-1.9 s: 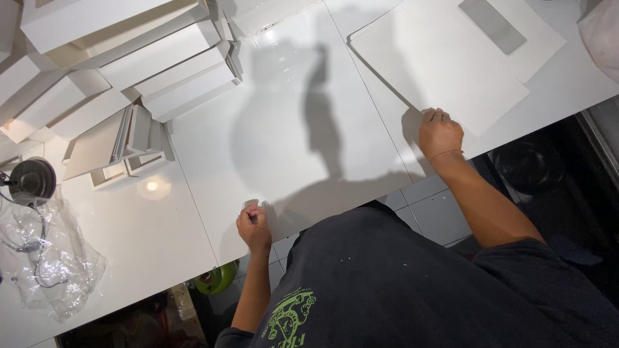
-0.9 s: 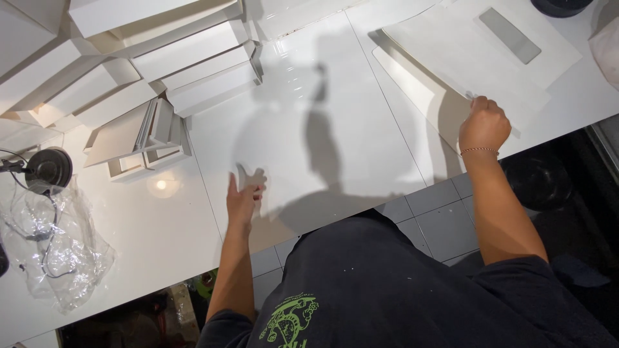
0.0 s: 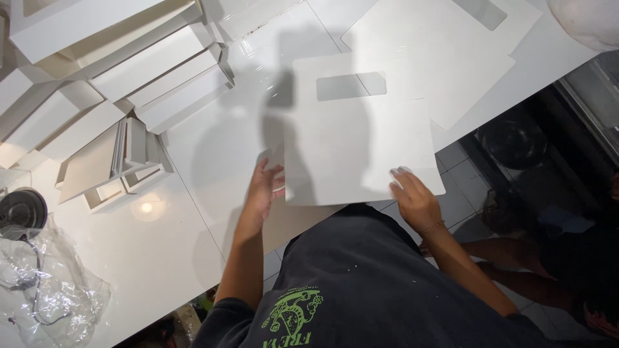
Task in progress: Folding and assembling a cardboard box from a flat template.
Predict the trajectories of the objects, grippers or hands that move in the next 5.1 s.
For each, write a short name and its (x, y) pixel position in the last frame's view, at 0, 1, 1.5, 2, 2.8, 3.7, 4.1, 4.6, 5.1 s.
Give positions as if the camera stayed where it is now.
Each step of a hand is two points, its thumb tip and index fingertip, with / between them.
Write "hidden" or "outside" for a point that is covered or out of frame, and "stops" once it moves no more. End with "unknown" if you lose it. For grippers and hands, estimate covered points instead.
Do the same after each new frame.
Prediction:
white cardboard box template with window: (358, 130) (326, 134) (338, 119) (533, 12) (453, 44) (419, 78) (486, 23) (328, 109) (324, 138)
white cardboard box template with window: hidden hidden hidden hidden (421, 82) (394, 125) (406, 93) stops
left hand: (273, 167)/(265, 162) (225, 152)/(192, 128) (289, 195)/(261, 174) (276, 198)/(262, 184) (287, 206)/(274, 194) (367, 137)/(357, 117) (381, 124)/(372, 100) (253, 156)/(258, 149) (310, 203)/(307, 185)
right hand: (391, 184)/(391, 185) (361, 189)/(356, 185) (396, 139)/(394, 135) (602, 43)/(606, 34) (460, 78)/(465, 79) (430, 137)/(425, 132) (538, 86)/(536, 79) (371, 179)/(367, 175) (349, 193)/(342, 180)

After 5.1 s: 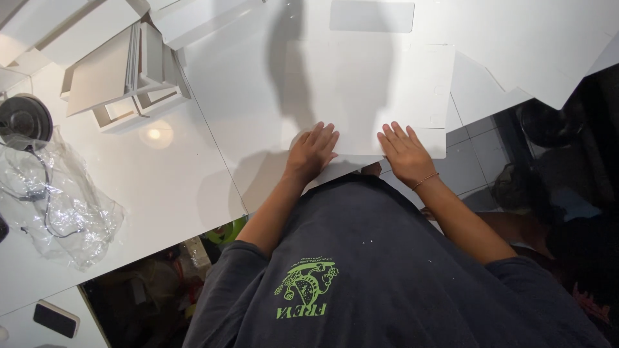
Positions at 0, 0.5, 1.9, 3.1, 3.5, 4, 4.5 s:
white cardboard box template with window: (368, 82) (372, 72) (374, 60) (401, 106) (391, 99) (367, 108) (364, 103)
left hand: (337, 154)/(337, 134) (338, 100)/(330, 89) (318, 111)/(310, 75) (389, 143)/(396, 112) (379, 144)/(388, 112) (324, 118)/(325, 95) (360, 148)/(350, 110)
right hand: (383, 150)/(379, 134) (390, 108)/(391, 104) (412, 125)/(443, 99) (477, 117)/(460, 99) (403, 122)/(426, 94) (358, 119)/(389, 94) (364, 112)/(389, 87)

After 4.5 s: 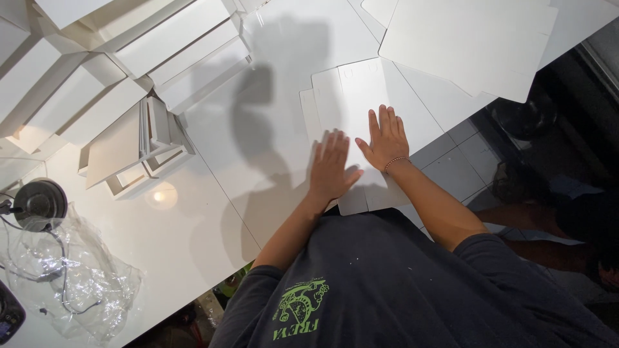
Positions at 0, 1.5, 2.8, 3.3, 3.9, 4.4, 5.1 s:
white cardboard box template with window: (353, 130) (355, 135) (366, 105) (347, 101) (351, 112) (346, 108) (340, 107)
left hand: (359, 170)/(342, 139) (364, 174)/(351, 141) (336, 192)/(328, 174) (340, 189)/(331, 175) (339, 187)/(341, 180) (336, 169)/(346, 153) (320, 175)/(312, 152)
right hand: (356, 138)/(372, 113) (383, 221)/(397, 179) (359, 196)/(345, 166) (376, 177)/(370, 163) (372, 185)/(368, 176) (368, 158)/(367, 159) (378, 185)/(391, 146)

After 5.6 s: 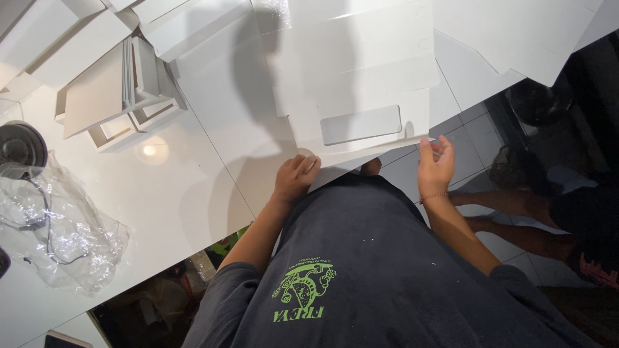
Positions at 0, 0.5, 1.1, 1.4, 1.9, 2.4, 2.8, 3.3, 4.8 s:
white cardboard box template with window: (353, 68) (367, 62) (365, 57) (365, 55) (365, 51) (368, 51) (367, 51) (362, 53) (356, 51)
left hand: (315, 162)/(318, 161) (323, 127)/(320, 112) (387, 149)/(392, 118) (389, 143)/(393, 124) (407, 125)/(408, 90) (386, 102)/(389, 71) (399, 108)/(402, 83) (410, 113)/(405, 57) (401, 105)/(397, 56)
right hand: (422, 141)/(439, 136) (409, 139)/(421, 136) (368, 157)/(396, 126) (414, 125)/(415, 120) (417, 112)/(424, 107) (385, 119)/(394, 106) (377, 143)/(393, 119) (427, 86)/(442, 78) (382, 74)/(404, 48)

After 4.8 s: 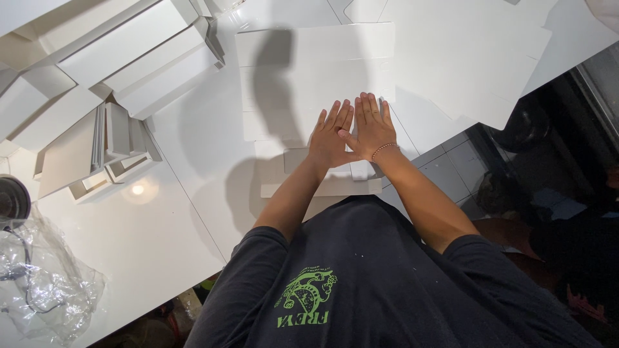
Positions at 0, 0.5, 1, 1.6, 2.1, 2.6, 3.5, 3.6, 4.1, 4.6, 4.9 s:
white cardboard box template with window: (314, 106) (313, 124) (306, 127) (306, 126) (306, 129) (304, 130) (301, 131) (302, 130) (300, 132) (304, 134) (329, 126)
left hand: (361, 152)/(353, 109) (373, 155)/(355, 95) (373, 156)/(354, 96) (369, 147)/(346, 91) (361, 139)/(346, 94) (362, 105)/(345, 66) (350, 102)/(335, 62) (349, 102)/(336, 62) (276, 105)/(245, 92) (258, 161)/(250, 171) (270, 175)/(274, 179)
right hand: (336, 128)/(358, 102) (376, 113)/(400, 104) (356, 114)/(367, 86) (341, 110)/(348, 94) (340, 135)/(355, 105) (370, 72)/(384, 64) (326, 83)/(339, 63) (324, 84)/(340, 60) (350, 123)/(371, 102) (366, 191)/(373, 180) (404, 157)/(406, 138)

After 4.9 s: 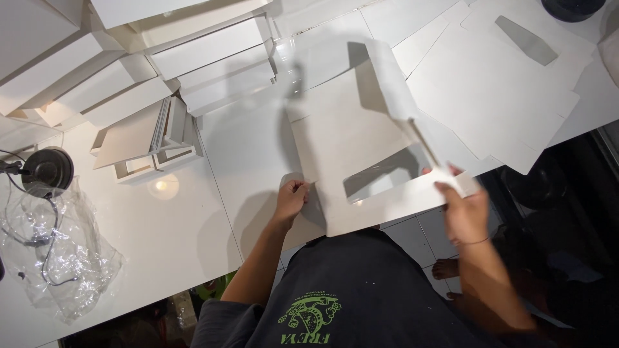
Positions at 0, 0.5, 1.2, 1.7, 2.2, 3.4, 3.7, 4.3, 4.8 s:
white cardboard box template with window: (372, 145) (403, 118) (404, 123) (398, 121) (396, 124) (396, 124) (398, 138) (395, 145) (394, 141)
left hand: (305, 185)/(308, 189) (315, 195)/(310, 182) (347, 178)/(342, 168) (341, 136)/(332, 141) (332, 134)/(321, 134) (369, 207)/(361, 160) (372, 204)/(358, 174) (359, 183)/(343, 157) (359, 180)/(340, 152)
right hand: (442, 182)/(444, 165) (420, 155)/(439, 123) (370, 195)/(379, 166) (370, 189)/(376, 162) (344, 181)/(345, 155) (381, 185)/(375, 172) (380, 221)/(376, 181) (388, 167)/(391, 165) (354, 201)/(361, 175)

